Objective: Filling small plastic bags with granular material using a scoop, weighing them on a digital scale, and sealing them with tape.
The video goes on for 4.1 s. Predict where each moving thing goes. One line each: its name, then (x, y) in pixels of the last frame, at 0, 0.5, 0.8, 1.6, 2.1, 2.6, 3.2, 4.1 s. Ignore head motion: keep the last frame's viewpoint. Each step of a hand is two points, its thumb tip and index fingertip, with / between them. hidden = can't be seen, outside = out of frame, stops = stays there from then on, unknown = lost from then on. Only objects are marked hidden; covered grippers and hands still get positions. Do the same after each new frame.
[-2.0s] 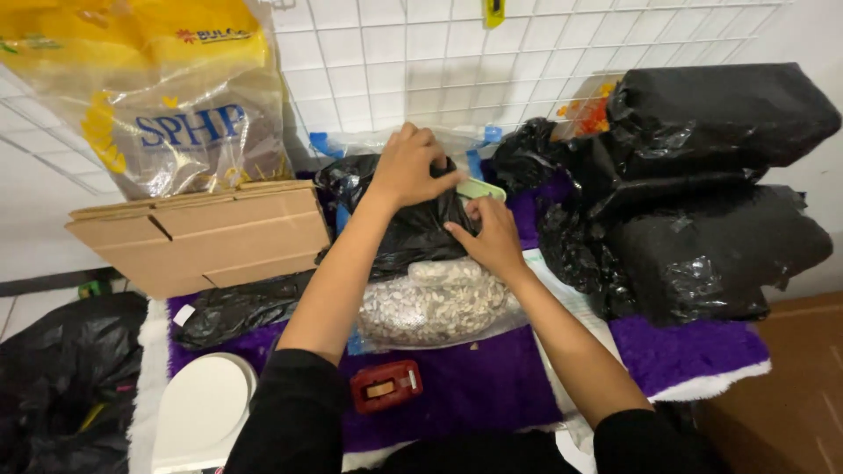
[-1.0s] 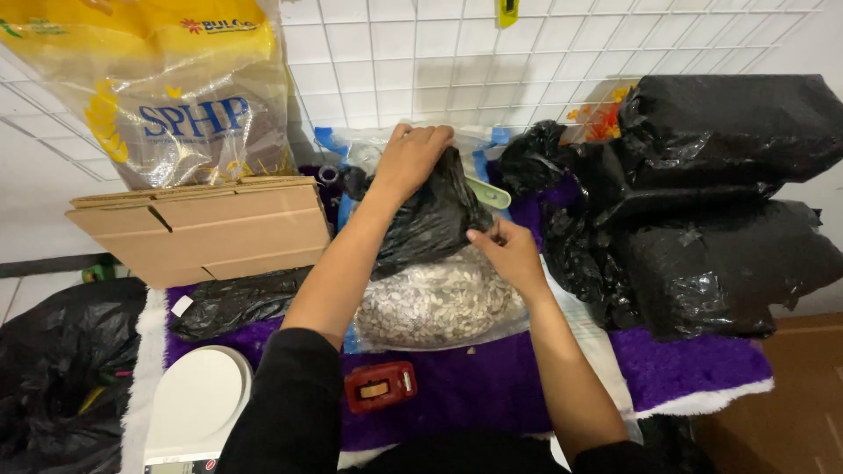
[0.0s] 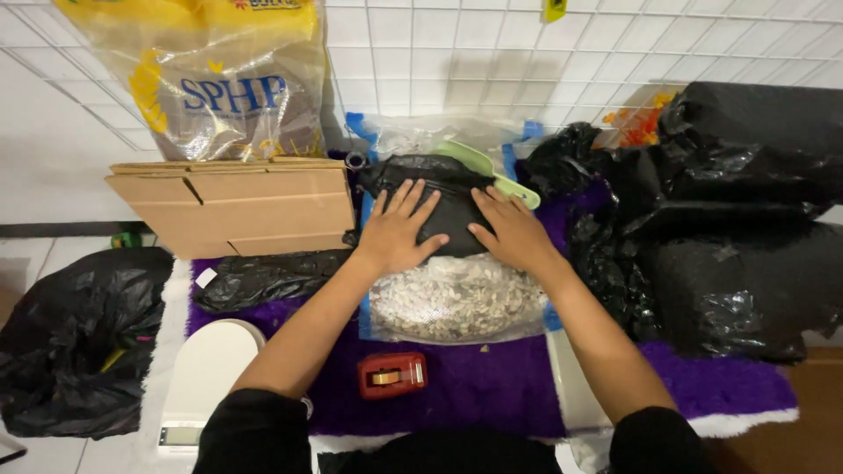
small clear packet of granules: (457, 266) (457, 266) (457, 266) (457, 266) (457, 266) (457, 266) (457, 266) (466, 290)
left hand: (447, 241)/(437, 196) (417, 200)/(425, 187) (441, 238)/(439, 213) (440, 237)/(445, 213) (445, 241)/(446, 213) (433, 255)/(442, 232) (438, 241)/(436, 232) (433, 257)/(434, 242)
right hand: (472, 228)/(473, 192) (483, 211)/(482, 179) (458, 222)/(453, 215) (461, 222)/(456, 214) (460, 222)/(456, 215) (483, 194)/(475, 191) (463, 268)/(462, 260) (454, 307)/(454, 288)

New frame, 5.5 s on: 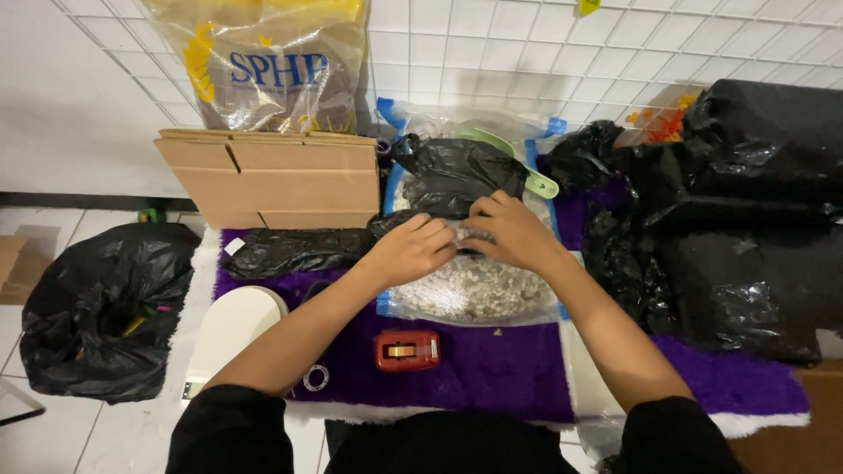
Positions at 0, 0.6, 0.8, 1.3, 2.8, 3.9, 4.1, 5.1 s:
left hand: (458, 254)/(448, 248) (457, 250)/(455, 241) (467, 260)/(468, 240) (466, 242)/(464, 239) (477, 263)/(472, 222) (475, 241)/(470, 223) (474, 240)/(473, 220) (457, 240)/(454, 216)
right hand: (465, 244)/(466, 229) (468, 249)/(468, 236) (478, 236)/(472, 236) (472, 253)/(473, 236) (476, 224)/(478, 232) (480, 236)/(477, 229) stops

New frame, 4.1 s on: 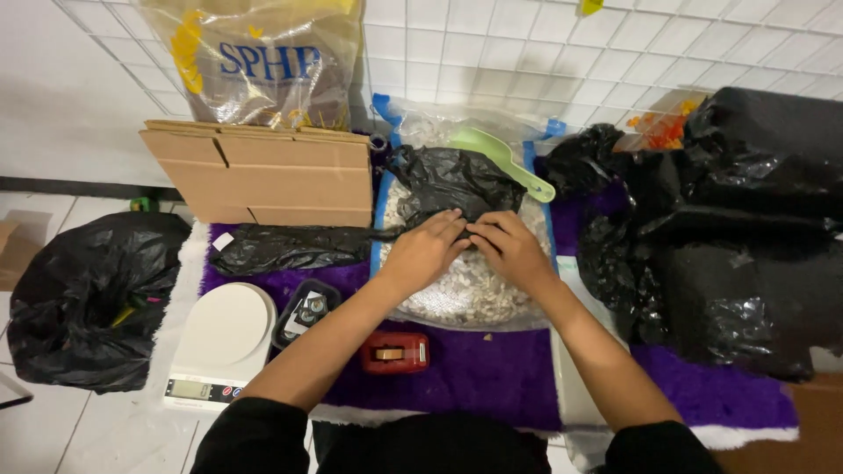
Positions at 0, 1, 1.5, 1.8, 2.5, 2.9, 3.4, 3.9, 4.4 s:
black plastic bag: (453, 191) (455, 192) (456, 194) (457, 198) (456, 197) (450, 199) (455, 200) (456, 203) (442, 206)
left hand: (467, 243)/(466, 222) (450, 243)/(447, 218) (449, 244)/(450, 221) (449, 245)/(451, 227) (451, 255)/(460, 229) (450, 246)/(456, 223) (452, 235)/(452, 219) (452, 232)/(456, 208) (453, 245)/(455, 218)

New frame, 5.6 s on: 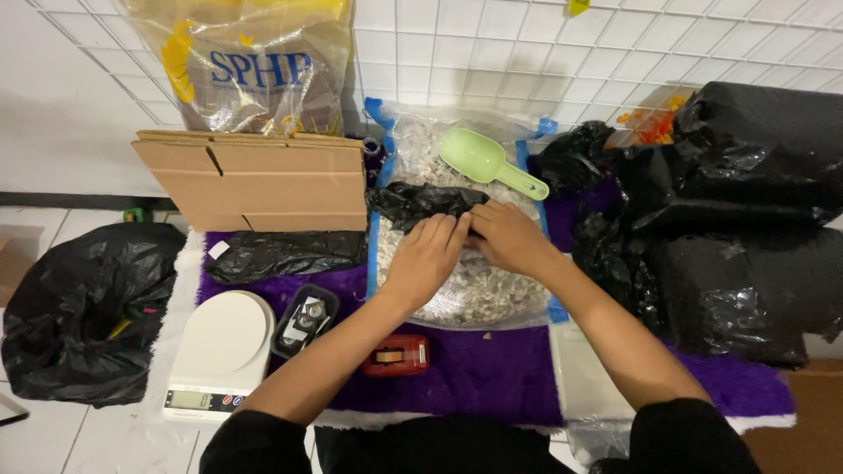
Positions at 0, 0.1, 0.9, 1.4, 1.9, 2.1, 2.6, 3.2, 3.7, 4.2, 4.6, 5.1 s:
black plastic bag: (437, 207) (439, 209) (444, 213) (456, 213) (463, 221) (457, 225) (462, 223) (442, 219) (444, 220) (445, 226) (450, 229) (479, 231)
left hand: (457, 241)/(467, 217) (455, 242)/(465, 219) (460, 240)/(466, 223) (463, 234)/(464, 221) (464, 226)/(462, 216) (466, 244)/(466, 225) (461, 230)/(460, 222) (426, 228)/(417, 216) (427, 208)/(432, 192) (443, 253)/(454, 217) (460, 248)/(459, 225) (462, 246)/(461, 224)
right hand: (474, 243)/(468, 228) (470, 238)/(468, 230) (470, 228)/(464, 229) (482, 240)/(476, 222) (476, 241)/(472, 224) (477, 237)/(471, 226) (470, 232)/(471, 220) (465, 237)/(462, 216) (461, 242)/(457, 224) (461, 241)/(456, 228) (461, 242)/(454, 227) (493, 247)/(515, 239)

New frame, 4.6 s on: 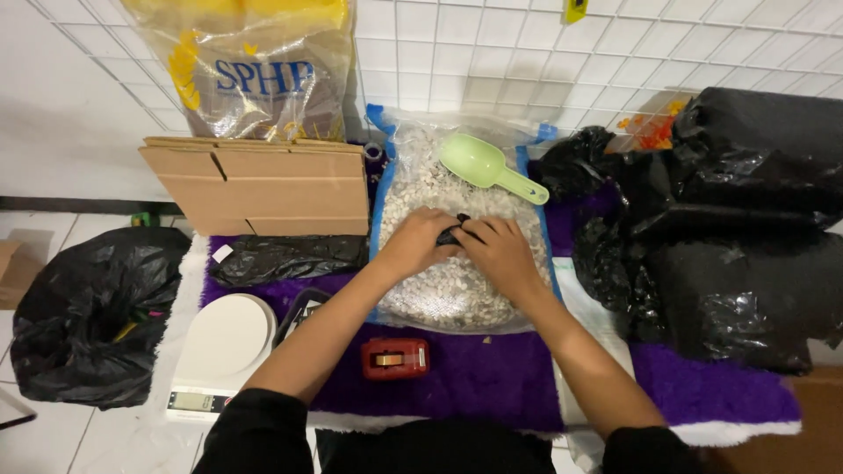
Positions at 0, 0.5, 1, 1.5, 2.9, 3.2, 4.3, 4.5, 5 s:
black plastic bag: (450, 233) (480, 236) (470, 236) (465, 244) (456, 234) (460, 233) (450, 234) stops
left hand: (460, 252)/(460, 229) (462, 250)/(462, 228) (460, 255)/(463, 233) (465, 261)/(465, 232) (459, 231)/(454, 228) (458, 240)/(451, 217) (444, 255)/(444, 208) (441, 246)/(442, 221) (441, 246)/(444, 223)
right hand: (462, 247)/(455, 231) (493, 251)/(515, 243) (465, 252)/(474, 223) (469, 254)/(465, 234) (451, 245)/(466, 217) (459, 245)/(461, 222) (454, 247)/(453, 214) (455, 247)/(454, 220) (467, 246)/(468, 219)

